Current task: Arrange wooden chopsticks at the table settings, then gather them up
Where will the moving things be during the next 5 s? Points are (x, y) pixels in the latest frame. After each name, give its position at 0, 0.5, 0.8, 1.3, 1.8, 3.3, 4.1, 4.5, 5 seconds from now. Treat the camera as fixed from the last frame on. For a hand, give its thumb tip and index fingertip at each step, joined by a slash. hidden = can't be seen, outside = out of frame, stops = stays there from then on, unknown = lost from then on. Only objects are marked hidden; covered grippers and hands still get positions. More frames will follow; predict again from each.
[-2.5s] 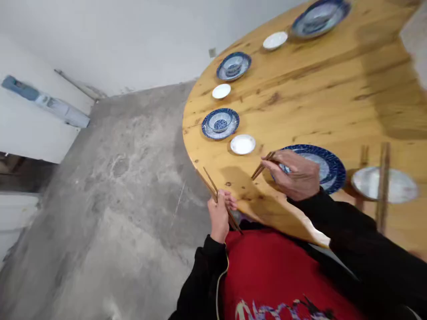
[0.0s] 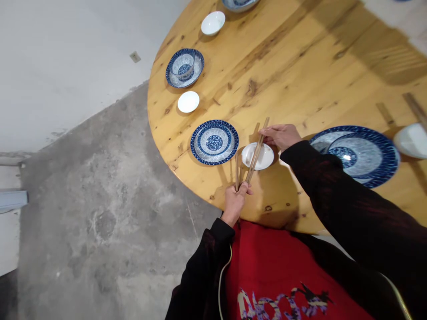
pair of wooden chopsticks: hidden hidden hidden hidden hidden (146, 206) (156, 121) (158, 121) (159, 119)
pair of wooden chopsticks: (237, 175) (236, 177) (233, 176) (216, 186) (243, 201) (153, 211) (135, 155) (143, 132) (155, 116)
left hand: (248, 181)/(251, 193) (246, 183)/(249, 194) (242, 181)/(246, 190) (224, 191)/(231, 199) (264, 207)/(270, 210) (153, 226)/(173, 229) (138, 148)/(153, 156) (146, 128)/(161, 136) (156, 117)/(167, 126)
right hand: (259, 133)/(262, 133) (258, 135)/(261, 135) (262, 133)/(264, 136) (284, 161)/(283, 160) (268, 192)/(260, 188) (124, 194)/(135, 187) (162, 97)/(167, 97) (148, 110)/(146, 111) (151, 104)/(149, 107)

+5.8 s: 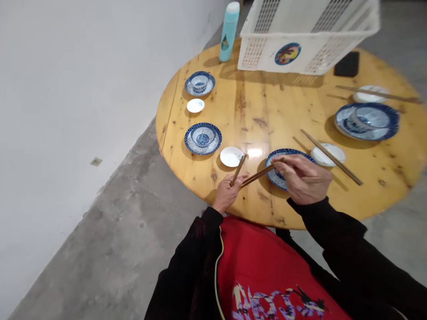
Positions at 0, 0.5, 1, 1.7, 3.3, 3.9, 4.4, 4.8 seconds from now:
pair of wooden chopsticks: (259, 175) (261, 172) (263, 171) (276, 169) hidden (260, 173) (262, 171) (266, 168)
pair of wooden chopsticks: (237, 172) (252, 170) (257, 171) (267, 174) (221, 172) (229, 180) (247, 173) (251, 176)
left hand: (242, 177)/(248, 177) (260, 179)/(262, 175) (264, 177)/(265, 175) (270, 179)/(268, 179) (227, 166)/(231, 169) (238, 177)/(241, 185) (251, 176)/(252, 173) (257, 178)/(258, 178)
right hand: (275, 164)/(273, 164) (272, 164)/(269, 164) (275, 162)/(273, 162) (289, 158)/(290, 161) unknown

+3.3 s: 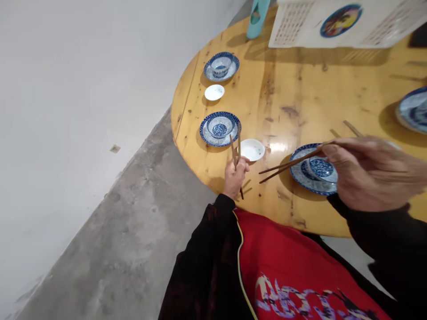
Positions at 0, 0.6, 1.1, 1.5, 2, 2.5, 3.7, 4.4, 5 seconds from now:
pair of wooden chopsticks: hidden (283, 167) (286, 165) (291, 162) (284, 158) (264, 171) (251, 146) stops
pair of wooden chopsticks: (236, 164) (245, 173) (266, 166) (271, 170) (258, 183) (240, 185) (230, 162) stops
left hand: (244, 157)/(248, 161) (256, 170)/(257, 179) (271, 170)/(273, 167) (278, 173)/(279, 173) (256, 188)/(256, 198) (248, 196)/(248, 206) (236, 167)/(236, 174) stops

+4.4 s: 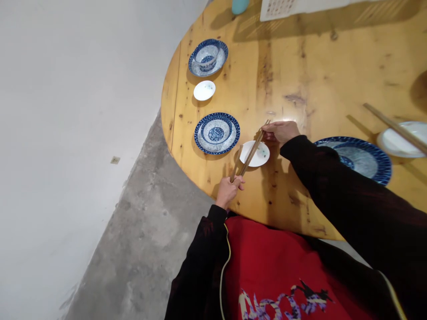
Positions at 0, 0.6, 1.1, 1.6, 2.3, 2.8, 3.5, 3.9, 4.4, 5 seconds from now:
pair of wooden chopsticks: (235, 171) (234, 172) (222, 168) (230, 169) (250, 173) (232, 174) stops
left hand: (242, 176)/(244, 184) (241, 175)/(242, 185) (225, 175)/(228, 185) (231, 176)/(231, 181) (240, 183)/(239, 178) (230, 182)/(228, 178) (227, 180)/(228, 187) stops
right hand: (259, 130)/(264, 129) (261, 128)/(263, 129) (281, 121)/(284, 118) (279, 157)/(279, 154) (268, 160)/(266, 157) (275, 159)/(273, 158) (260, 151)/(250, 147) (258, 152)/(252, 152) stops

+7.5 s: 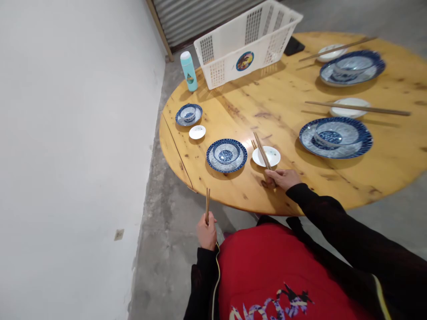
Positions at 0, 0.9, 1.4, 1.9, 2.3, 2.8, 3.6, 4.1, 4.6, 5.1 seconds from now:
pair of wooden chopsticks: (207, 207) (206, 208) (206, 208) (205, 209) (209, 207) (195, 230) (176, 144) (175, 146) (187, 142) (183, 135)
left hand: (211, 212)/(215, 221) (210, 212)/(214, 222) (210, 212)/(214, 222) (208, 213)/(214, 220) (219, 213)/(229, 215) (209, 232)/(216, 247) (161, 207)/(164, 205) (161, 176)/(166, 175) (178, 150)/(183, 145) (172, 146)/(172, 153)
right hand: (265, 172)/(269, 180) (264, 173)/(265, 178) (265, 173)/(267, 180) (274, 174)/(277, 178) (229, 198)/(229, 194) (184, 232)/(191, 235) (172, 140)/(178, 144) (173, 139)/(179, 144) unknown

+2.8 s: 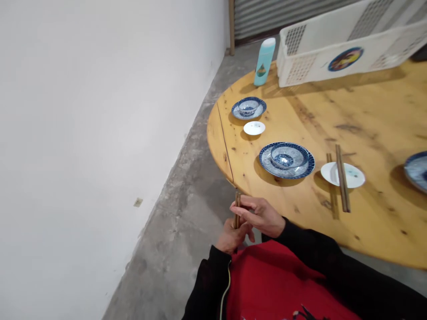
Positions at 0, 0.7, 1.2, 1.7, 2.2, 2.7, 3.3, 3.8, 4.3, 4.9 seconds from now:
pair of wooden chopsticks: (237, 212) (237, 124) (231, 127) (243, 128) (241, 120) (246, 122) (251, 124) stops
left hand: (253, 219)/(252, 238) (195, 183)/(198, 183) (204, 154)/(208, 156) (229, 134)/(235, 131) (223, 129)/(220, 136) (226, 129)/(224, 136) (233, 130)/(230, 135) (234, 128)/(230, 133) (234, 131)/(229, 134) (233, 132)/(229, 134)
right hand: (230, 208)/(234, 215) (236, 118)/(238, 125) (233, 119)/(235, 126) unknown

